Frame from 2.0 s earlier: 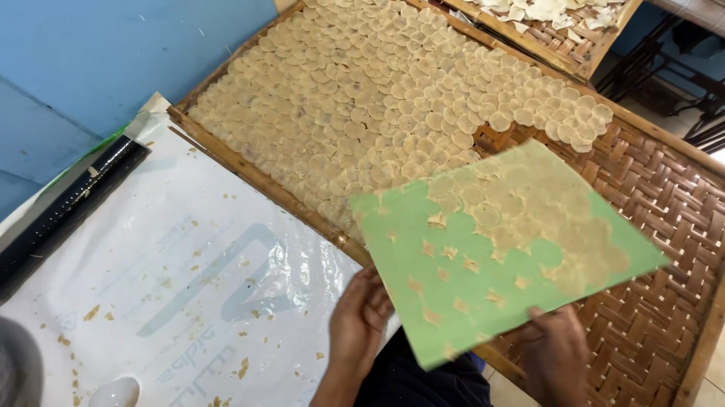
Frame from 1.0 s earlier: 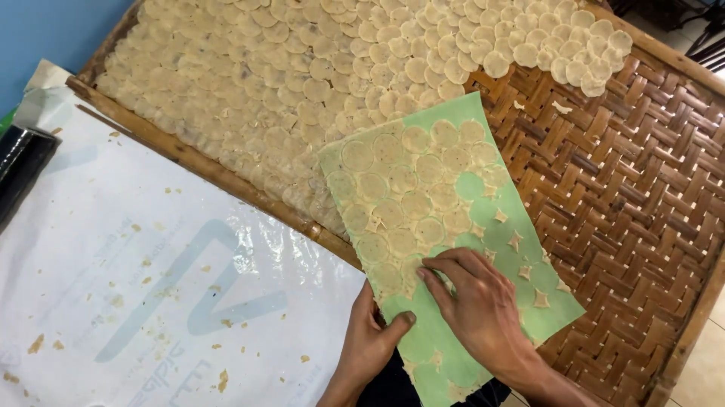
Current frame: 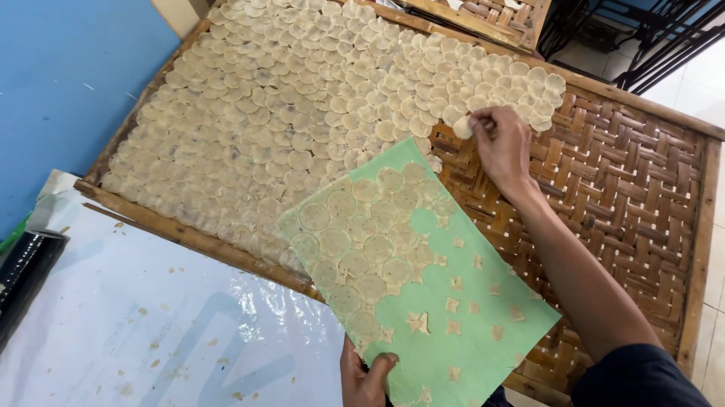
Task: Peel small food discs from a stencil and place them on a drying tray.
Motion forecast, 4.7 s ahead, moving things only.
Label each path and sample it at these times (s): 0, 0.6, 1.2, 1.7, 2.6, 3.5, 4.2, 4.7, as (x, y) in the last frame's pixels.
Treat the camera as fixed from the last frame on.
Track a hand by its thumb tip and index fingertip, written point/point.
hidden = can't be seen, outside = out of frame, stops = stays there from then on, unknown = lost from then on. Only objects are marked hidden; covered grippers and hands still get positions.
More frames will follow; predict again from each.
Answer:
green stencil sheet: (412, 283) (396, 281) (392, 273) (391, 274) (388, 274) (395, 275) stops
thin beige food disc: hidden (356, 322) (354, 320) (354, 321) (406, 239) (436, 128) stops
left hand: (389, 366)/(371, 316) (380, 359)/(367, 316) (377, 355)/(361, 314) (376, 356)/(358, 310) (379, 353)/(359, 311) (378, 355)/(362, 311) (374, 353)/(358, 310) (374, 352)/(356, 307)
right hand: (473, 121)/(474, 119) (431, 188)/(430, 174) (358, 326)/(364, 318) (352, 334)/(359, 317) (414, 237)/(409, 230) (440, 134)/(437, 125) (385, 263)/(385, 253) (382, 265)/(387, 252)

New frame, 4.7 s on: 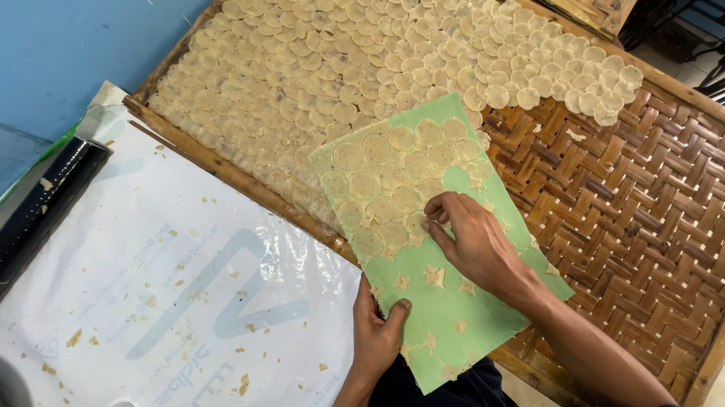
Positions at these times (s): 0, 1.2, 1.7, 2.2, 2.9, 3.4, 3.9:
thin beige food disc: (419, 224) (438, 225) (533, 125) (559, 95) stops
right hand: (426, 225)/(432, 213) (440, 228)/(438, 218) (550, 122)/(550, 114) (560, 91)/(567, 80) (412, 241)/(418, 233) (419, 246)/(414, 222) (410, 238)/(411, 234)

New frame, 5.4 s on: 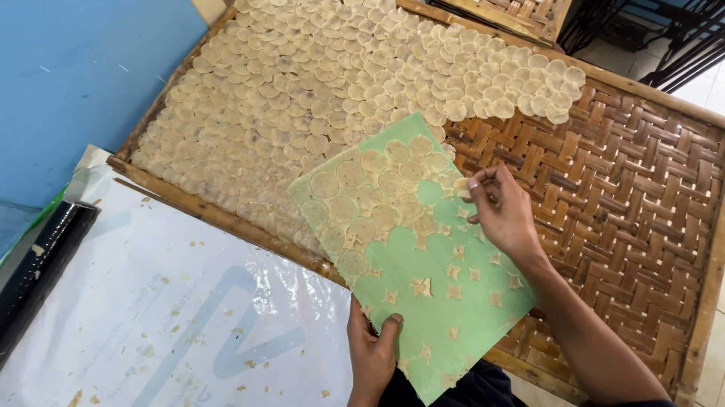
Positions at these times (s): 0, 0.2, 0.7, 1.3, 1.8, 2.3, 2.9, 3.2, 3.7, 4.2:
green stencil sheet: (416, 256) (416, 254) (418, 253) (418, 253) (408, 240) (399, 231) (383, 230) stops
thin beige food disc: (462, 187) (479, 186) (493, 164) (513, 113) (519, 111) stops
small beige dough piece: hidden hidden (425, 224) (423, 224) (418, 211) (411, 207) (399, 206) (399, 209) (419, 220) (428, 229)
left hand: (395, 322)/(380, 282) (396, 322)/(379, 281) (395, 321)/(380, 284) (394, 318)/(378, 281) (373, 304)/(365, 263) (350, 280)/(349, 244) (338, 277)/(343, 244) (338, 278)/(344, 246) (339, 282)/(345, 253) (341, 281)/(345, 255)
right hand: (469, 186)/(476, 185) (484, 186)/(490, 185) (505, 164)/(506, 159) (521, 112)/(527, 96) (447, 203)/(452, 203) (428, 210)/(419, 196) (409, 212)/(412, 196) (404, 212)/(405, 205) (431, 223)/(430, 209) (438, 235)/(427, 216)

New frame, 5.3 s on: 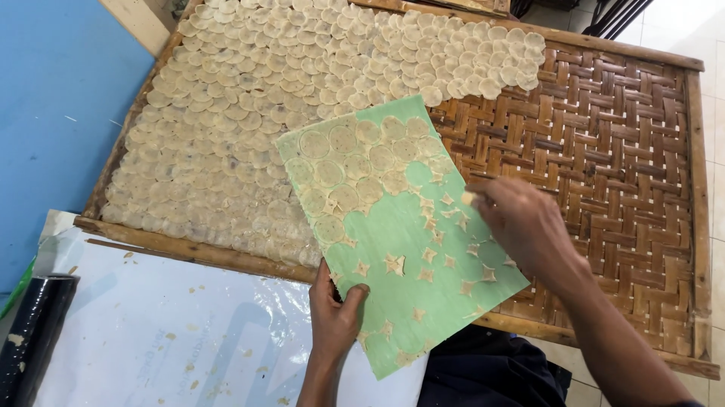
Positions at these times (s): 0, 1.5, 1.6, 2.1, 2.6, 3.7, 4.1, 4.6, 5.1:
thin beige food disc: (394, 182) (390, 185) (391, 185) (393, 188) (470, 143) (432, 96) stops
thin beige food disc: hidden hidden hidden (367, 192) (368, 191) (368, 191) (365, 189) (372, 194) (460, 141)
right hand: (481, 199)/(473, 191) (402, 191)/(410, 186) (402, 193)/(409, 190) (402, 194)/(402, 169) (484, 147)/(478, 137) (381, 200)/(384, 194) (373, 200)/(380, 180) (389, 200)/(384, 174) (475, 145)/(473, 128)

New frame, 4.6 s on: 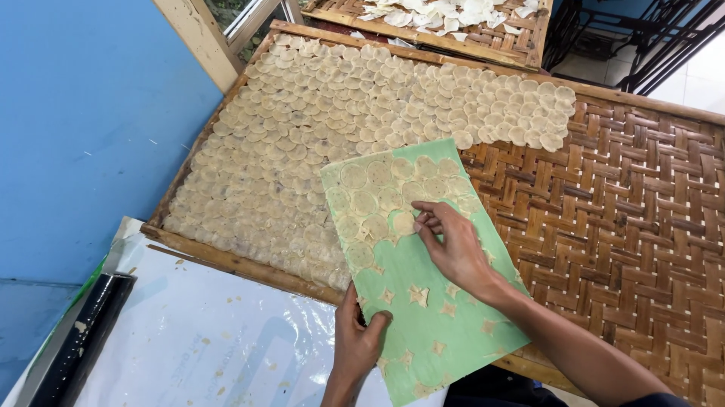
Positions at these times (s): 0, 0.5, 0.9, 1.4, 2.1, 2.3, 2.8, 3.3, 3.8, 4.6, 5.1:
green stencil sheet: (421, 265) (427, 264) (426, 266) (397, 299) (408, 290) (409, 286) (409, 285) (411, 287) (416, 295) (410, 296) (410, 298)
thin beige food disc: (403, 223) (489, 179) (512, 150) (463, 180) (448, 159) stops
thin beige food disc: hidden hidden hidden hidden (358, 249) (361, 249) (361, 247) (375, 237) (366, 316) (362, 314) (418, 255)
left hand: (384, 320)/(382, 278) (385, 317)/(381, 279) (383, 319)/(378, 279) (338, 355)/(336, 306) (353, 347)/(348, 299) (355, 348)/(351, 300) (356, 347)/(353, 300) (357, 347)/(354, 299) (350, 337)/(357, 306) (368, 338)/(360, 316) (363, 336)/(347, 309)
right hand: (419, 229)/(415, 206) (504, 184)/(502, 168) (507, 157)/(508, 143) (471, 171)/(461, 150) (420, 216)/(413, 207) (383, 257)/(378, 249) (366, 256)/(367, 255) (386, 242)/(379, 226) (372, 312)/(364, 311) (370, 317)/(368, 312) (422, 258)/(421, 251)

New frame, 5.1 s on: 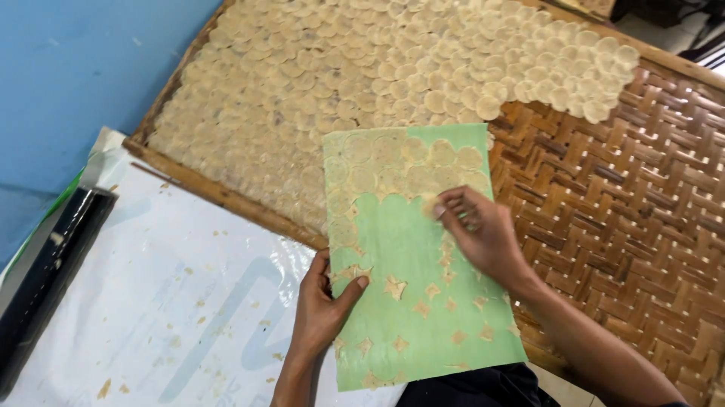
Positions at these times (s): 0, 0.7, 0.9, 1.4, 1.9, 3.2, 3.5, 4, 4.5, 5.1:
thin beige food disc: (434, 208) (510, 104) stops
thin beige food disc: (342, 231) (341, 226) (343, 226) (341, 229) (365, 234) (525, 107) stops
left hand: (363, 283)/(349, 253) (354, 270)/(342, 237) (341, 267)/(328, 229) (345, 274)/(339, 237) (348, 276)/(340, 237) stops
right hand: (439, 212)/(439, 204) (515, 106)/(521, 91) (448, 159)/(440, 150) (357, 227)/(359, 221) (372, 227)/(370, 220) (538, 102)/(540, 95) (525, 112)/(533, 89) (402, 180)/(400, 170) (398, 174)/(404, 176) (408, 179)/(404, 170)

